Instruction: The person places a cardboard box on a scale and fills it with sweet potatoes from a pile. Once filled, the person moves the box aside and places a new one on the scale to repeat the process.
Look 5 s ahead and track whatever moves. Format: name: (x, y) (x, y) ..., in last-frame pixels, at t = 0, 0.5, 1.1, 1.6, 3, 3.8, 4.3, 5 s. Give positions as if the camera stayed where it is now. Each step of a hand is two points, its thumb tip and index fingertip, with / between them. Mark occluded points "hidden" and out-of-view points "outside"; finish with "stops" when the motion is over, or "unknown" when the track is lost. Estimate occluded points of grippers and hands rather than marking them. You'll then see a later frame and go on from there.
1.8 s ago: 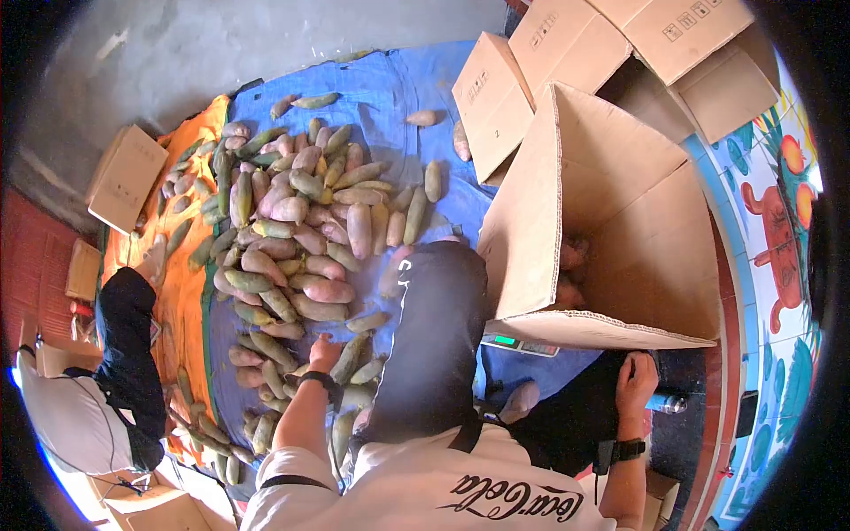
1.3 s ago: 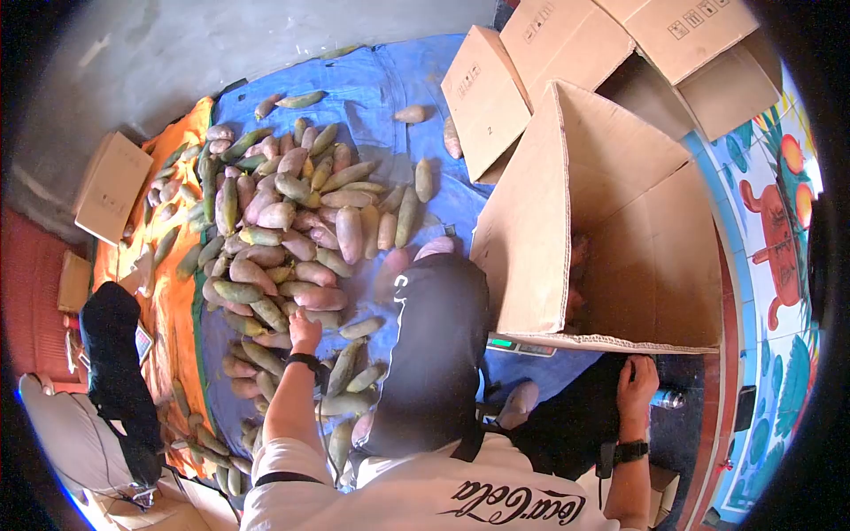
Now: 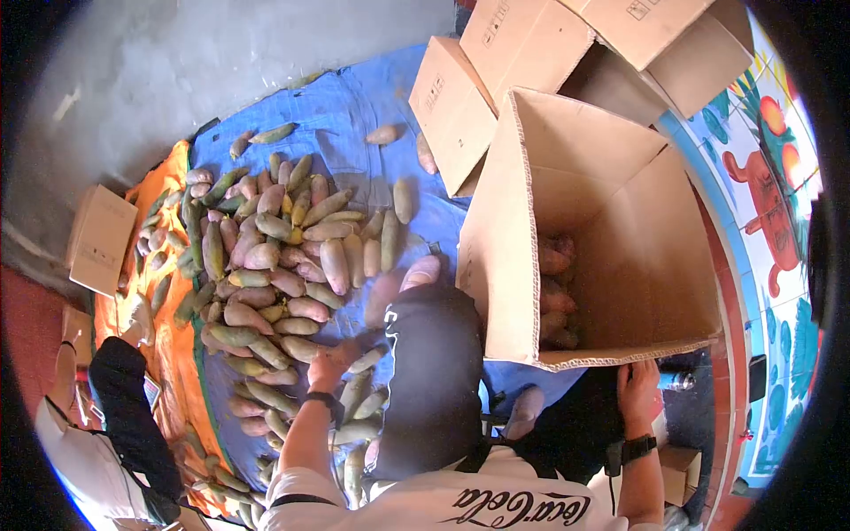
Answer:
large pink sweet potato: (341, 356) (325, 355) (354, 263) (517, 264) hidden hidden hidden hidden
open cardboard box of sweet potatoes: (584, 239) (584, 239) (584, 239) (584, 239) (584, 239) (584, 239) (578, 238) (565, 235)
left hand: (345, 363)/(325, 356) (317, 354)/(310, 356) (317, 314)/(316, 276) (484, 329)/(447, 246) (387, 255)/(393, 216) (516, 210)/(491, 181) (521, 192)/(499, 206) (487, 167)/(472, 171)
right hand: (627, 363)/(631, 353) (630, 362)/(633, 364) (636, 366)/(640, 366) (640, 370)/(644, 369) (671, 383)/(671, 384) (720, 315)/(710, 316) (687, 246)/(684, 249) (678, 241)/(676, 238)

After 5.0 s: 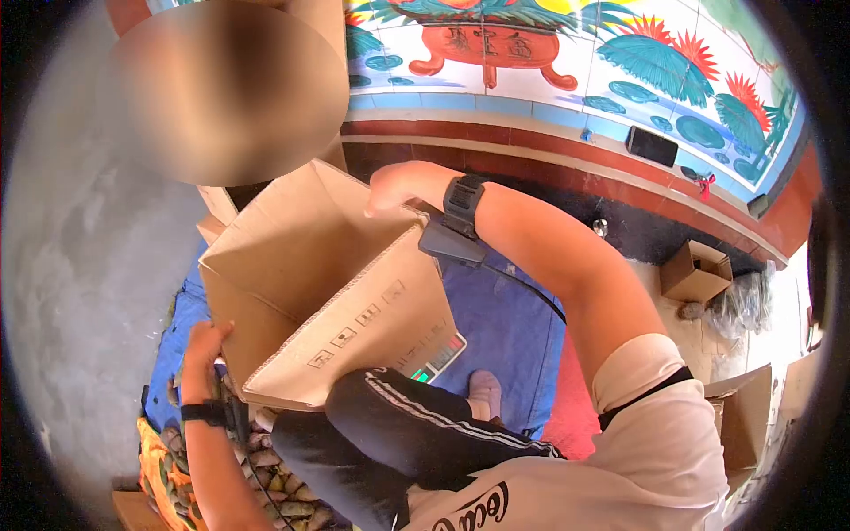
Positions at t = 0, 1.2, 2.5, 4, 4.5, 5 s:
open cardboard box of sweet potatoes: (328, 292) (523, 262) (635, 328) stops
left hand: (228, 324)/(231, 329) (390, 225)/(397, 229) (324, 355)/(319, 345) (329, 374)/(316, 360) (317, 400)/(298, 387) (319, 395)/(299, 388)
right hand: (369, 216)/(385, 205) (650, 270)/(648, 276) (694, 263)/(697, 261) (636, 195)/(639, 191) (502, 288)/(509, 288) (543, 335)/(548, 332)

